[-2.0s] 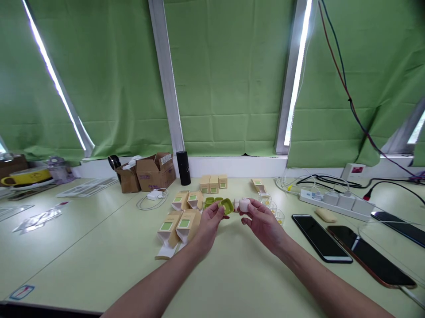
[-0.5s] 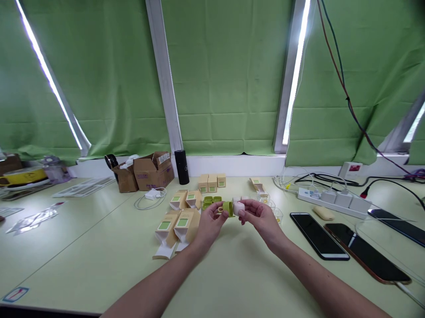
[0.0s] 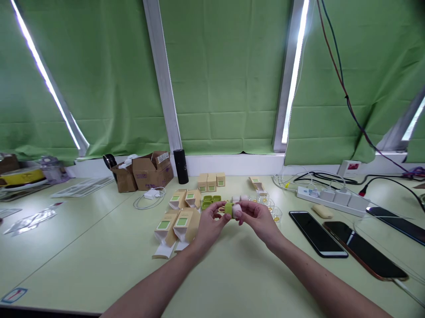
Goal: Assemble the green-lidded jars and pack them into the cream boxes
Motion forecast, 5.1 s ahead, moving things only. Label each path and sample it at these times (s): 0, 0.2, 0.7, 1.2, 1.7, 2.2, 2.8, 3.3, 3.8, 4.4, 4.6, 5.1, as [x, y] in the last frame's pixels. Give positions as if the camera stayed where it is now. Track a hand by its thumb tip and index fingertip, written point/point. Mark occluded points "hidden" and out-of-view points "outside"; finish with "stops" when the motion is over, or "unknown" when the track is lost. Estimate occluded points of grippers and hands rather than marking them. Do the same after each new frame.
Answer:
left hand: [232, 213]/[227, 204] [235, 215]/[227, 209] [239, 219]/[224, 214] [235, 217]/[224, 199] [232, 217]/[231, 200] [233, 213]/[234, 200] [233, 214]/[234, 204] [235, 212]/[232, 204] [234, 214]/[233, 200] stops

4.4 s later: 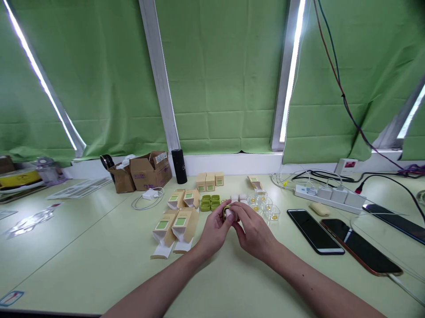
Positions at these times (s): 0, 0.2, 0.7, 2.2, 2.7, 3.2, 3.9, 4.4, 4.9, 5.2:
green jar lid: [225, 212] [225, 212] [225, 212] [232, 207] [230, 208] [222, 203] [216, 201] [217, 200] [213, 198] [213, 199]
white inner jar cup: [230, 214] [230, 214] [229, 213] [239, 209] [238, 209] [230, 207] [224, 203] [225, 203] [219, 198] [219, 199]
clear square jar: [274, 214] [274, 214] [274, 214] [274, 214] [274, 214] [274, 214] [272, 215] [268, 212] [235, 207] [236, 209]
left hand: [234, 214]/[233, 200] [235, 214]/[232, 200] [234, 213]/[233, 201] [223, 215]/[230, 202] [226, 214]/[230, 200] [227, 205]/[228, 205] [218, 201]/[221, 210] [218, 201]/[222, 210] [212, 198]/[217, 203] [214, 198]/[219, 203]
right hand: [237, 220]/[227, 209] [236, 219]/[227, 209] [236, 219]/[227, 211] [239, 205]/[237, 202] [240, 205]/[235, 209] [242, 203]/[235, 212] [274, 211]/[269, 209] [278, 213]/[273, 215] [240, 210]/[240, 200] [243, 208]/[241, 202]

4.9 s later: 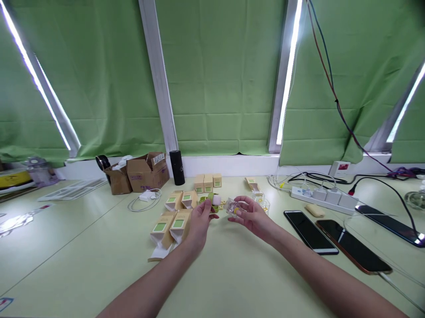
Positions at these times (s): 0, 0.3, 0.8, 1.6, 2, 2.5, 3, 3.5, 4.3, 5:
green jar lid: [212, 200] [212, 200] [214, 201] [216, 202] [219, 203] [222, 205] [225, 207] [229, 210] [231, 211] [233, 209]
white inner jar cup: [217, 200] [217, 200] [219, 202] [222, 205] [224, 206] [228, 209] [230, 212] [232, 217] hidden hidden
clear square jar: [234, 208] [234, 210] [235, 214] [233, 214] [232, 212] [231, 212] [231, 214] [232, 219] [231, 219] [234, 215]
left hand: [211, 199]/[216, 205] [212, 200]/[217, 205] [214, 201]/[218, 206] [219, 202]/[220, 206] [220, 202]/[222, 209] [224, 204]/[224, 210] [226, 207]/[225, 211] [229, 209]/[229, 216] [225, 207]/[226, 204] [233, 217]/[229, 205]
right hand: [238, 211]/[238, 202] [241, 209]/[239, 203] [231, 224]/[236, 206] [239, 212]/[238, 206] [238, 212]/[237, 207] [246, 205]/[235, 205] [245, 206]/[235, 206] [236, 218]/[234, 204] stops

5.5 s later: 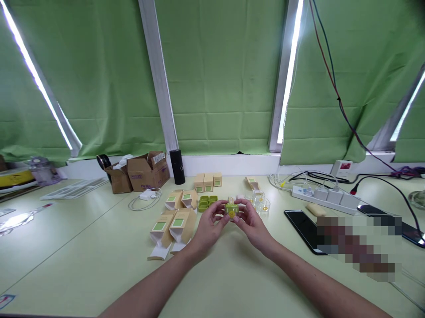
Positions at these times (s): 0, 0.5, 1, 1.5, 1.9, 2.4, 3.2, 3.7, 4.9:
green jar lid: [232, 208] [231, 208] [232, 208] [239, 205] [238, 206] [231, 211] [227, 212] [231, 221] [233, 225]
clear square jar: [232, 215] [231, 214] [232, 214] [242, 209] [241, 210] [234, 215] [228, 217] [232, 228] [233, 234]
left hand: [231, 216]/[228, 204] [231, 215]/[228, 204] [232, 215]/[228, 205] [222, 207]/[223, 202] [224, 207]/[225, 206] [234, 219]/[231, 204] [227, 223]/[229, 207] [233, 232]/[234, 220] [217, 208]/[220, 209]
right hand: [234, 216]/[235, 205] [233, 216]/[234, 206] [234, 216]/[233, 206] [248, 204]/[243, 200] [247, 203]/[243, 200] [239, 216]/[242, 200] [254, 194]/[252, 193] [258, 184]/[253, 185] [249, 187]/[251, 186]

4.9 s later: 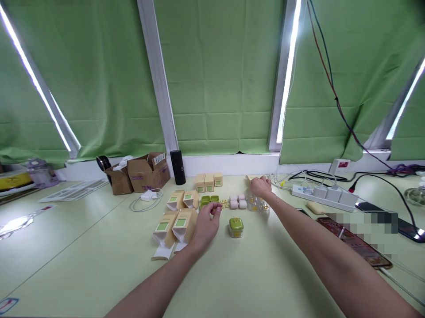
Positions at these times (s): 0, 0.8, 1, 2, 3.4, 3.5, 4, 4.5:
cream box with green label: [251, 181] [247, 165] [232, 175] [233, 205] [229, 194] [230, 194] [231, 197] [233, 199]
left hand: [219, 208]/[222, 208] [219, 192]/[216, 189] [223, 185]/[224, 183] [221, 205]/[232, 202] [223, 194]/[219, 190] [224, 194]/[219, 192] [223, 195]/[220, 191] [231, 207]/[231, 194]
right hand: [250, 186]/[252, 186] [250, 183]/[242, 175] [243, 203]/[232, 189] [246, 207]/[244, 188] [242, 206]/[241, 190] [241, 207]/[239, 190] [242, 206]/[236, 193] [243, 203]/[237, 190]

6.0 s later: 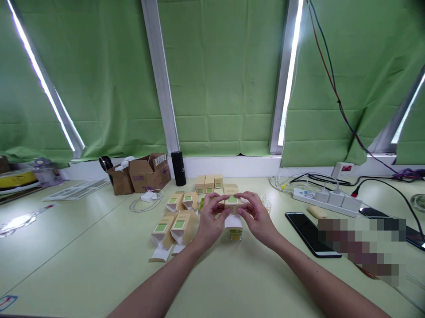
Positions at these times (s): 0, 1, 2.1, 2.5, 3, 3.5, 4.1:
left hand: [231, 209]/[229, 198] [239, 226]/[231, 192] [228, 210]/[225, 195] [228, 209]/[224, 196] [230, 208]/[225, 197] stops

